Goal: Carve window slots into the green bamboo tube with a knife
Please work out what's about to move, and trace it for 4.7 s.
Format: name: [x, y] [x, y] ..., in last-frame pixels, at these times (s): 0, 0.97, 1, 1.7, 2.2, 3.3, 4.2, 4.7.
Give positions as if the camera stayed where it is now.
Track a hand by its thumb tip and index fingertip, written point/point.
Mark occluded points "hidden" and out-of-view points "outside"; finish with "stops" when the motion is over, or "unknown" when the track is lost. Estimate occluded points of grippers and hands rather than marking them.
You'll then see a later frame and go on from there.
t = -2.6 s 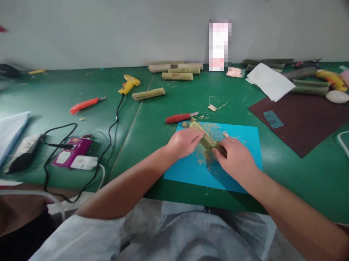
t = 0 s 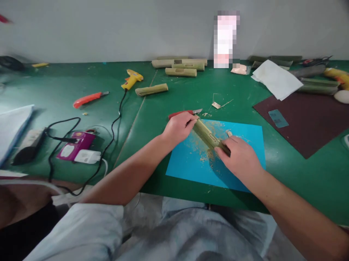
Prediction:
thin dark knife blade: [189, 123] [190, 126] [190, 125] [190, 127] [198, 137] [184, 121] [192, 127] [192, 127]
left hand: [199, 126]/[201, 126] [198, 124]/[200, 122] [198, 123]/[200, 122] [201, 130]/[202, 129] [204, 135]/[207, 133] [192, 120]/[194, 118] [198, 124]/[199, 125] [197, 123]/[199, 124]
right hand: [217, 147]/[221, 151] [218, 149]/[221, 144] [219, 148]/[221, 145] [217, 150]/[219, 149] [218, 151]/[219, 150] [221, 147]/[221, 143] [219, 149]/[219, 147] [218, 150]/[219, 148]

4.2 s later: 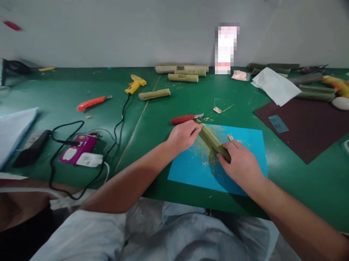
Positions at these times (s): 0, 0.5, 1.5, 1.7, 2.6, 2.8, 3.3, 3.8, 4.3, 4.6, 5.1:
thin dark knife blade: [194, 130] [194, 131] [194, 130] [188, 127] [187, 125] [189, 126] [193, 131] [194, 130] hidden hidden hidden
left hand: [200, 127]/[201, 128] [199, 127]/[201, 127] [200, 128]/[201, 129] [197, 126]/[199, 126] [196, 123]/[198, 123] [198, 126]/[200, 123] [201, 128]/[203, 126] [202, 129]/[204, 126] [208, 138]/[213, 137] [208, 137]/[212, 135] [207, 135]/[210, 133]

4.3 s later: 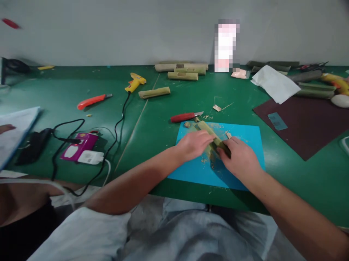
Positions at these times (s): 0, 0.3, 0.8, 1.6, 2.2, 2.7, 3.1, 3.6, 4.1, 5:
thin dark knife blade: hidden hidden hidden [195, 125] [193, 125] [196, 129] [194, 128] [187, 131] [185, 138] [187, 140]
left hand: [208, 135]/[212, 134] [207, 134]/[212, 132] [206, 132]/[210, 130] [203, 127]/[206, 126] [200, 123]/[203, 122] [203, 126]/[206, 126] [202, 126]/[205, 125] [197, 131]/[201, 128] [194, 138]/[199, 135] [196, 141]/[200, 141]
right hand: [220, 146]/[221, 147] [220, 146]/[222, 148] [219, 147]/[222, 146] [219, 147]/[221, 146] [220, 149]/[225, 151] [220, 148]/[222, 150] [220, 148]/[222, 150] [239, 141]/[232, 134] [221, 140]/[220, 134] [221, 141]/[219, 136]

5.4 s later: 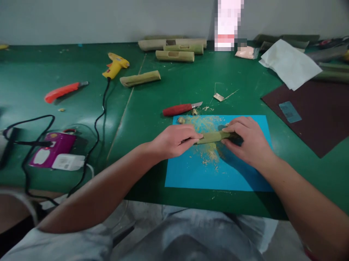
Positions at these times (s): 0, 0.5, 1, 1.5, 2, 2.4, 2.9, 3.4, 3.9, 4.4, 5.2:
thin dark knife blade: [188, 140] [187, 140] [184, 141] [180, 144] [192, 142] [188, 144] [186, 124] [191, 125] [197, 126] [194, 122] [194, 127]
left hand: [196, 141]/[200, 141] [195, 142]/[199, 141] [196, 140]/[200, 140] [191, 143]/[197, 141] [194, 145]/[199, 143] [192, 144]/[199, 140] [199, 122]/[202, 119] unknown
right hand: [224, 139]/[223, 133] [224, 140]/[223, 133] [224, 139]/[222, 134] [222, 139]/[220, 132] [222, 138]/[220, 131] [223, 140]/[221, 133] [223, 139]/[226, 138] [221, 138]/[226, 139] [221, 138]/[225, 135] stops

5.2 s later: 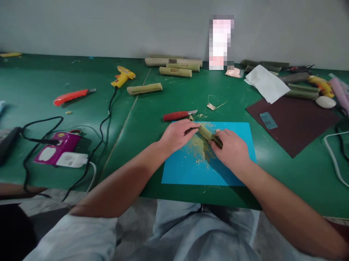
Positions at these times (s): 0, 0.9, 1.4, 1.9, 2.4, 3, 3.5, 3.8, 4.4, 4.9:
thin dark knife blade: [190, 130] [189, 133] [188, 133] [188, 133] [189, 134] [185, 130] [199, 131] hidden hidden hidden
left hand: [197, 130]/[200, 127] [198, 132]/[201, 129] [196, 131]/[199, 129] [196, 132]/[199, 128] [196, 131]/[199, 128] [193, 126]/[197, 124] [204, 136]/[208, 135] [205, 135]/[209, 134] [204, 133]/[207, 132] [204, 132]/[207, 132]
right hand: [212, 141]/[215, 139] [212, 141]/[214, 140] [212, 141]/[214, 140] [210, 145]/[213, 138] [215, 149]/[213, 138] [214, 147]/[211, 136] stops

